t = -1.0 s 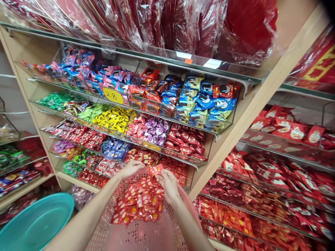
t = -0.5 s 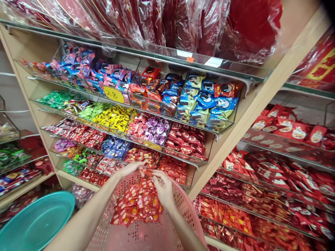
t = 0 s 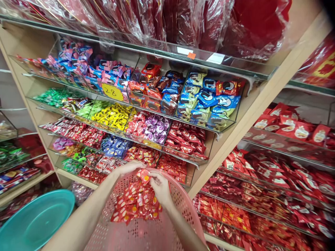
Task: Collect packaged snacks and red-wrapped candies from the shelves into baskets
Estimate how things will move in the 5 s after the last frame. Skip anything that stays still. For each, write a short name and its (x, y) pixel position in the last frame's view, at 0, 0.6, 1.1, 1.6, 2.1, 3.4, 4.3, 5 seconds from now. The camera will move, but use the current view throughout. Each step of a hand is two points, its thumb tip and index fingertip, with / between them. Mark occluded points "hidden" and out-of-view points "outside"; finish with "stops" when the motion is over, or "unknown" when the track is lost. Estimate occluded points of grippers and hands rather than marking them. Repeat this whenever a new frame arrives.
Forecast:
pink perforated plastic basket: (147, 223) (143, 226) (143, 230) (143, 231) (143, 232) stops
small red-wrapped candy: (144, 176) (149, 172) (154, 173) (155, 173) (156, 173) (161, 171) hidden hidden
left hand: (144, 167)/(147, 169) (148, 164)/(145, 169) (148, 168)/(144, 171) (148, 174)/(147, 176) (151, 174)/(148, 175) stops
right hand: (151, 179)/(148, 175) (154, 168)/(156, 168) (157, 168)/(159, 171) (159, 167)/(160, 170) (156, 178)/(156, 179) (156, 172)/(159, 167) (127, 206)/(135, 198) (129, 210)/(134, 205)

